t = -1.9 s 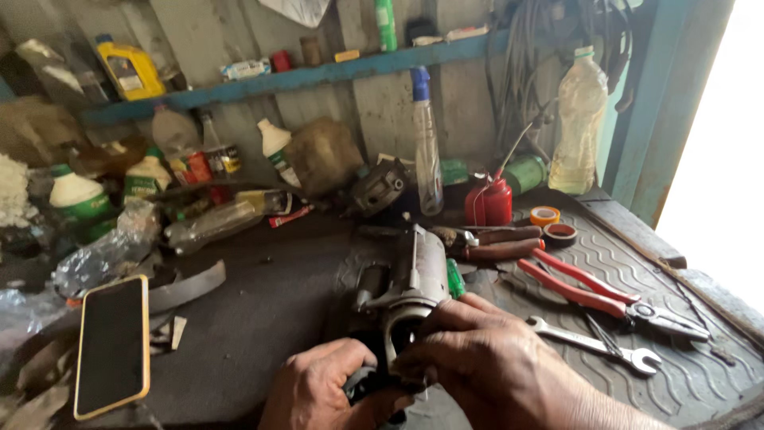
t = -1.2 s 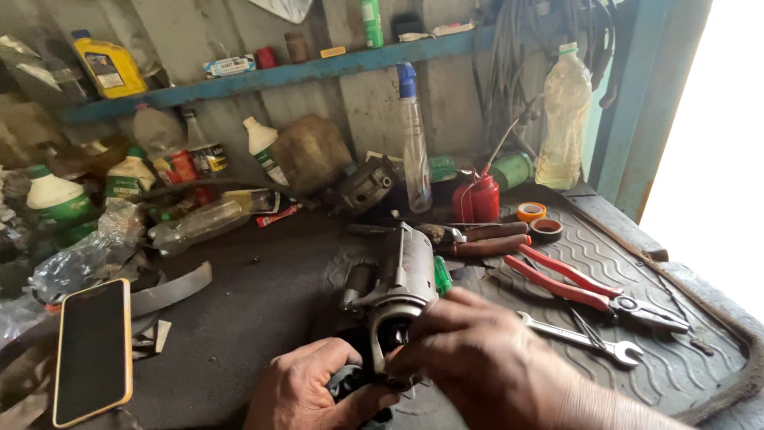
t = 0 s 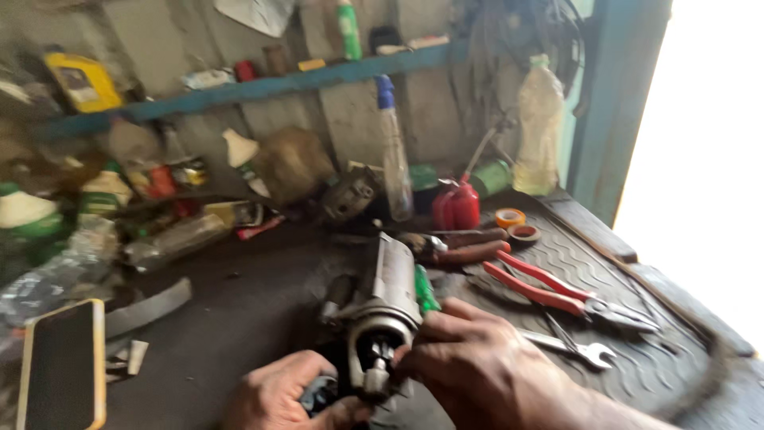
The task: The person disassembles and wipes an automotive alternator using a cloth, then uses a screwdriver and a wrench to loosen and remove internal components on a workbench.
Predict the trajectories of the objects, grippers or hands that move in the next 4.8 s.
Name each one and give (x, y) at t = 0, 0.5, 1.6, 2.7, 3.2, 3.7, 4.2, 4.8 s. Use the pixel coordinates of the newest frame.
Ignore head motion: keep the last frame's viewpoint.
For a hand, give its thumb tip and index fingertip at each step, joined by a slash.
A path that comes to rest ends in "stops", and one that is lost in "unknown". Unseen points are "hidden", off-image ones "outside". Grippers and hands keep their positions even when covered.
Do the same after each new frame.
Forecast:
dark blue-grey cloth: (318, 394) (316, 391) (337, 364) (314, 385) (304, 341) (296, 310) (308, 311) (301, 315)
left hand: (358, 406)/(333, 385) (357, 401)/(335, 391) (330, 315)/(316, 319) (423, 378)/(423, 343) (351, 395)/(354, 373) (308, 307)/(303, 311) (327, 302)/(320, 303) (322, 307)/(316, 306)
right hand: (433, 384)/(404, 373) (428, 387)/(399, 369) (467, 296)/(463, 286) (468, 308)/(463, 297) (470, 302)/(469, 292) (410, 325)/(424, 311) (369, 322)/(371, 308) (388, 328)/(389, 307)

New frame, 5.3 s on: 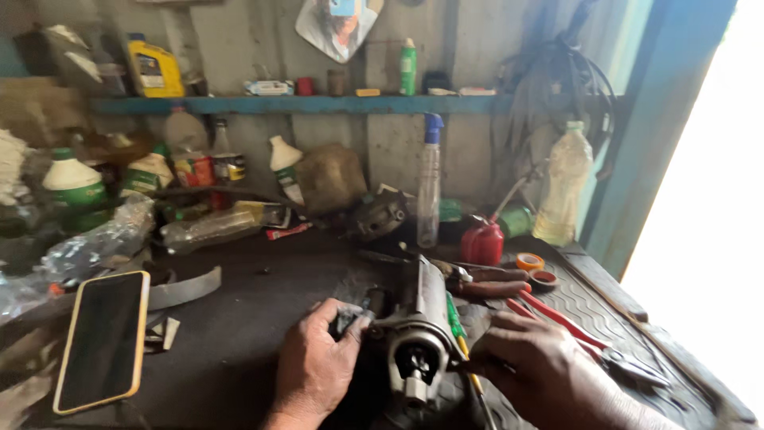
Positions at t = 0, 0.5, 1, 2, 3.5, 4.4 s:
reddish piece of sandpaper: (460, 365) (440, 361) (442, 361) (444, 362) hidden hidden
right hand: (466, 368)/(470, 358) (441, 368)/(454, 356) (422, 357)/(434, 344) (444, 367)/(455, 358) (459, 338)/(455, 334) (382, 374)/(379, 366)

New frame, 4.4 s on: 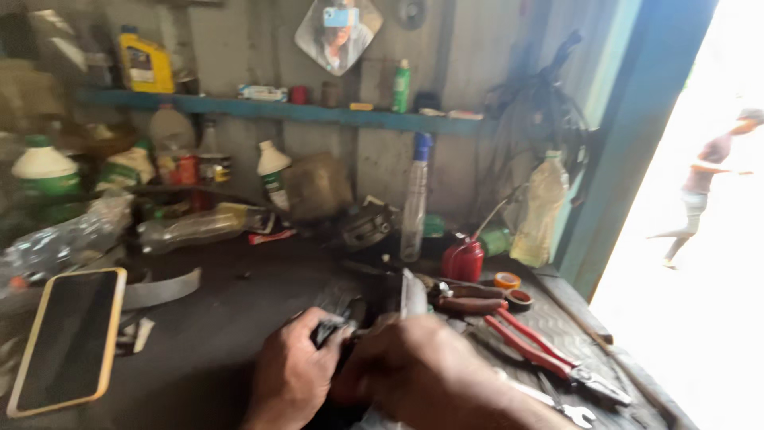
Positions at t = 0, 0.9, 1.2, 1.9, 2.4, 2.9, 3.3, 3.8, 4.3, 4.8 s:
left hand: (349, 328)/(335, 321) (346, 329)/(334, 326) (345, 327)/(330, 329) (349, 327)/(337, 329) (345, 328)/(337, 337) (348, 328)/(336, 328) stops
right hand: (364, 381)/(361, 374) (381, 393)/(371, 390) (379, 394)/(367, 390) (385, 422)/(358, 393) (421, 369)/(388, 344) (442, 357)/(404, 344) (431, 381)/(393, 361) (423, 390)/(381, 395) (388, 389)/(365, 403) (383, 415)/(368, 412)

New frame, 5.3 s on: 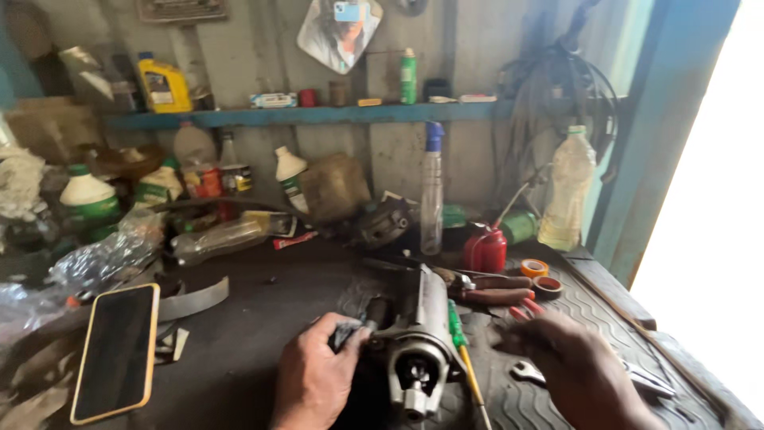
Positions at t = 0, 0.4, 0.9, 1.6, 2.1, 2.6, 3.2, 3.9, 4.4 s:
dark blue-grey cloth: (346, 334) (415, 360) outside (350, 374) (370, 319) (379, 324) (380, 333) (375, 326) (372, 327)
reddish piece of sandpaper: hidden hidden hidden hidden (416, 399) (433, 403) (437, 420) (421, 408) hidden
left hand: (367, 330)/(357, 324) (407, 384)/(398, 354) (394, 402)/(391, 393) (344, 368)/(345, 359) (399, 311)/(390, 318) (416, 331)/(399, 316) (419, 341)/(399, 325) (412, 335)/(393, 319) (412, 336)/(391, 320)
right hand: (508, 338)/(508, 321) (532, 358)/(510, 338) (529, 359)/(508, 351) (520, 346)/(507, 320) (446, 409)/(443, 391) (445, 408)/(462, 402) (451, 406)/(451, 394) (439, 428)/(441, 404) (461, 428)/(439, 410)

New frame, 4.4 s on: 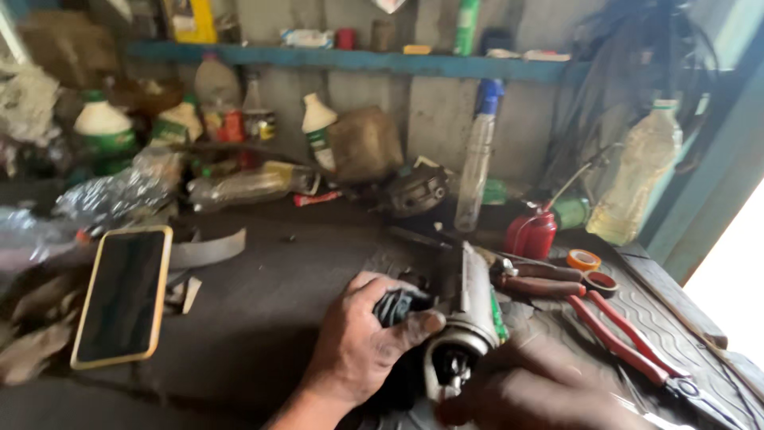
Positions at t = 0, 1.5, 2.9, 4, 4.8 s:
dark blue-grey cloth: (395, 307) (363, 323) stops
reddish piece of sandpaper: hidden (405, 345) (420, 379) (418, 356) (434, 374)
left hand: (444, 324)/(415, 300) (386, 342)/(374, 338) (430, 371)/(400, 376) (424, 355)/(390, 364) (422, 385)/(429, 372)
right hand: outside/(472, 415) (480, 374)/(474, 346) (519, 344)/(522, 296) (519, 345)/(518, 302) (509, 345)/(507, 303)

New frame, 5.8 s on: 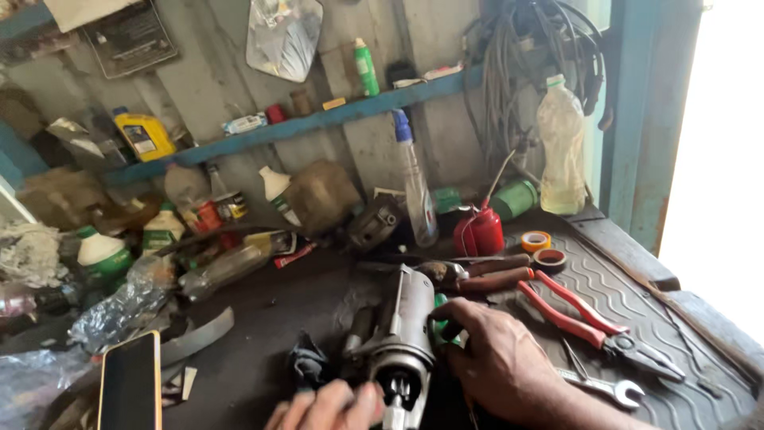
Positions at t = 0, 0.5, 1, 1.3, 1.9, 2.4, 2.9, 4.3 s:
reddish piece of sandpaper: (375, 394) (385, 397) (410, 419) (407, 413) (419, 418) (429, 422) (439, 399) (410, 360)
left hand: (376, 392)/(371, 380) (387, 408)/(380, 391) (393, 410)/(394, 392) (419, 407)/(407, 393) (434, 399)/(424, 395) (428, 410)/(407, 402) (437, 415)/(424, 395) (381, 360)/(395, 348)
right hand: (442, 351)/(437, 316) (449, 340)/(441, 311) (456, 342)/(444, 311) (454, 344)/(445, 313) (449, 340)/(447, 319) (457, 347)/(449, 316) stops

